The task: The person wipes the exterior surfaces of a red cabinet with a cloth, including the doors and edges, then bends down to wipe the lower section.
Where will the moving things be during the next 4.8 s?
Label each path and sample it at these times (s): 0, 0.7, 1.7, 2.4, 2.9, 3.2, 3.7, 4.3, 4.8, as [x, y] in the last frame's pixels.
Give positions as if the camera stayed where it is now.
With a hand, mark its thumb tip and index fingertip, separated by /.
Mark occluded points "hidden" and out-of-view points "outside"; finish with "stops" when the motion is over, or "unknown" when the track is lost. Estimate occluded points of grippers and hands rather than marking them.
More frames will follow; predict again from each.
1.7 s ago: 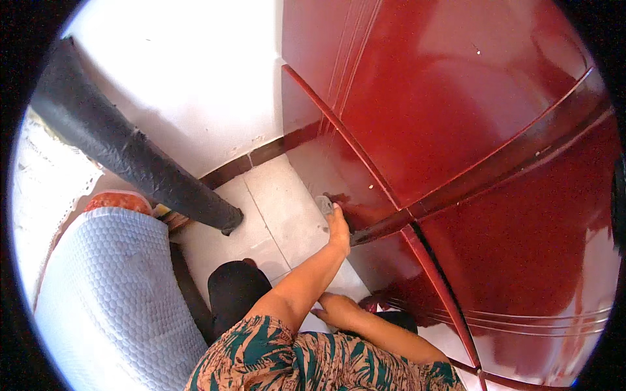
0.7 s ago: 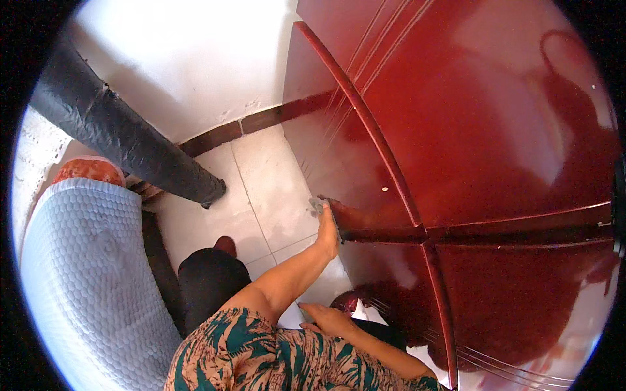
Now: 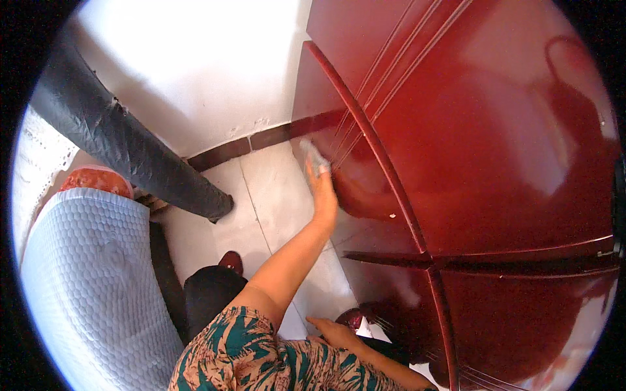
gray cleaning cloth: [314, 156] [338, 98] [294, 92] [296, 55] [437, 187] [343, 19] [495, 208] outside [537, 173]
left hand: [320, 169]/[314, 162] [353, 123]/[333, 91] [297, 96]/[298, 100] [303, 64]/[293, 63] [444, 253]/[460, 205] [362, 29]/[336, 18] [482, 276]/[519, 231] outside [514, 261]/[565, 209]
right hand: [305, 339]/[306, 317] [309, 334]/[305, 315] [310, 333]/[300, 313] [305, 317]/[301, 304] [301, 317]/[306, 301] [302, 304]/[305, 291] [303, 308]/[303, 294] unknown

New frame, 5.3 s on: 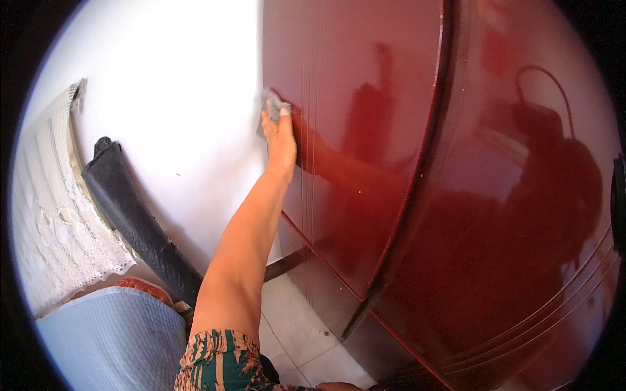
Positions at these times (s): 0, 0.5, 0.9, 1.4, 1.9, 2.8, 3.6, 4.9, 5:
gray cleaning cloth: [273, 109] [404, 129] [313, 32] [283, 100] [345, 159] [331, 253] [304, 254] [332, 309] [332, 308]
left hand: [281, 110]/[268, 106] [432, 196]/[436, 137] [340, 42]/[312, 17] [300, 102]/[280, 91] [381, 205]/[360, 149] [342, 275]/[336, 248] [322, 262]/[303, 251] [339, 309]/[328, 309] [339, 309]/[329, 309]

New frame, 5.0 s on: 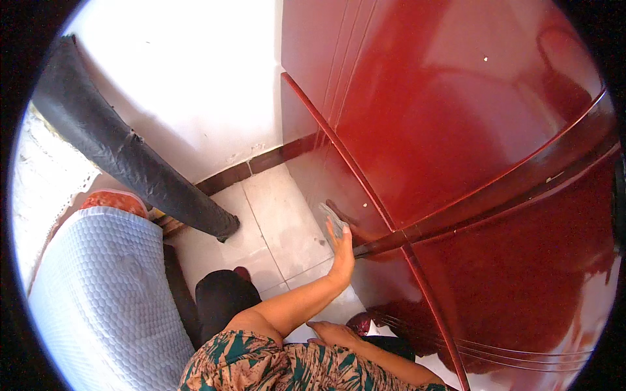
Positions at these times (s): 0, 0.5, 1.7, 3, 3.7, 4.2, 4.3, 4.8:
gray cleaning cloth: [333, 219] [317, 211] [286, 159] [392, 266] [377, 243] [397, 296] [400, 299] [406, 306]
left hand: [342, 223]/[328, 218] [314, 201]/[328, 204] [282, 147]/[294, 152] [400, 311]/[398, 269] [389, 289]/[380, 255] [391, 323]/[400, 300] [392, 321]/[403, 303] [400, 313]/[406, 297]
right hand: [306, 342]/[306, 324] [313, 338]/[309, 324] [317, 336]/[311, 329] [298, 336]/[297, 320] [297, 339]/[295, 324] stops

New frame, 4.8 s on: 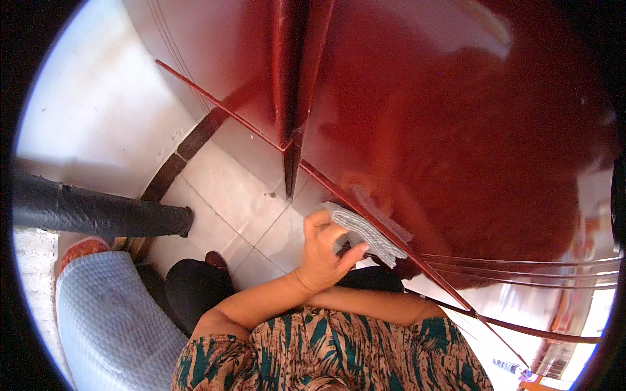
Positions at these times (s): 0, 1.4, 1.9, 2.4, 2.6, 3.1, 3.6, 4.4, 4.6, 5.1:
gray cleaning cloth: [361, 232] [366, 242] [313, 215] [313, 218] [338, 239] [291, 205] [309, 218] [270, 155] [274, 154] [260, 141]
left hand: [361, 242]/[354, 222] [367, 256]/[359, 250] [319, 225]/[309, 208] [323, 225]/[314, 217] [339, 242]/[339, 235] [298, 209]/[298, 204] [315, 220]/[308, 214] [288, 179]/[264, 159] [295, 175]/[262, 150] [283, 165]/[244, 137]
right hand: [284, 303]/[280, 289] [288, 307]/[288, 298] [291, 308]/[290, 298] [287, 307]/[286, 293] [286, 307]/[284, 295] [289, 307]/[285, 292] stops

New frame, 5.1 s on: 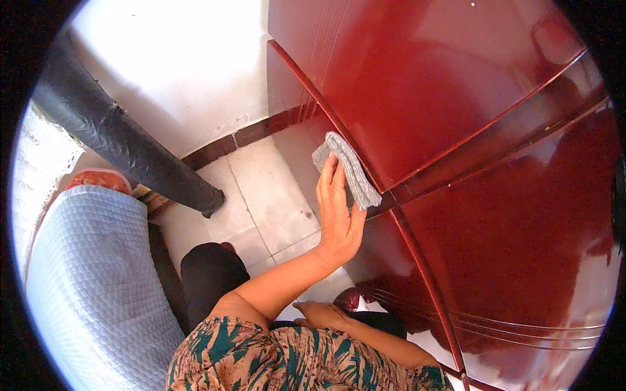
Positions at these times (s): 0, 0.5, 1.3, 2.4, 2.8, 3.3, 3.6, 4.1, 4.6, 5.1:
gray cleaning cloth: [347, 168] [275, 74] [317, 193] [303, 163] [299, 113] [269, 116] [313, 184] [269, 127] [301, 198] [308, 177]
left hand: [358, 197]/[336, 159] [282, 82]/[272, 64] [327, 201]/[315, 189] [315, 171]/[304, 162] [317, 131]/[296, 110] [284, 119]/[278, 118] [326, 192]/[307, 180] [273, 121]/[278, 127] [305, 196]/[305, 197] [317, 181]/[305, 177]
right hand: [294, 323]/[293, 306] [295, 322]/[295, 305] [295, 323]/[294, 308] [307, 314]/[301, 306] [308, 314]/[300, 306] [304, 312]/[298, 305] [302, 316]/[297, 305] [308, 315]/[299, 307] [303, 316]/[296, 305] [301, 318]/[298, 302]

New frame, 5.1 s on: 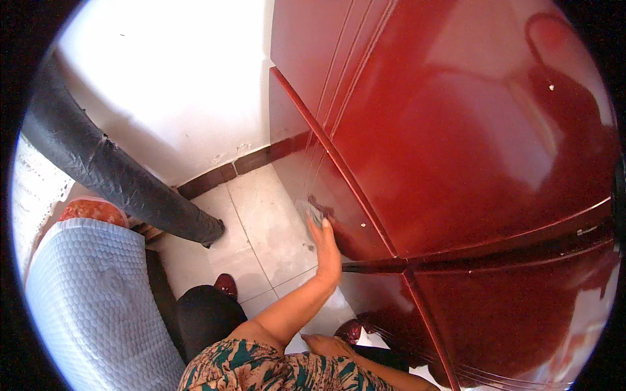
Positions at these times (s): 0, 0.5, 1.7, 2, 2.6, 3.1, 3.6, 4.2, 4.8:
gray cleaning cloth: [312, 214] [267, 135] [278, 130] [292, 112] [320, 85] [408, 213] [349, 38] outside hidden
left hand: [321, 220]/[309, 213] [275, 137]/[273, 136] [269, 122]/[275, 120] [261, 117]/[277, 103] [315, 108]/[306, 58] [424, 249]/[406, 178] [374, 56]/[331, 7] [457, 18]/outside unknown
right hand: [304, 352]/[301, 336] [306, 349]/[303, 335] [300, 334]/[301, 320] [294, 336]/[297, 321] [292, 335]/[294, 321] [290, 332]/[291, 317] [293, 336]/[294, 320] stops

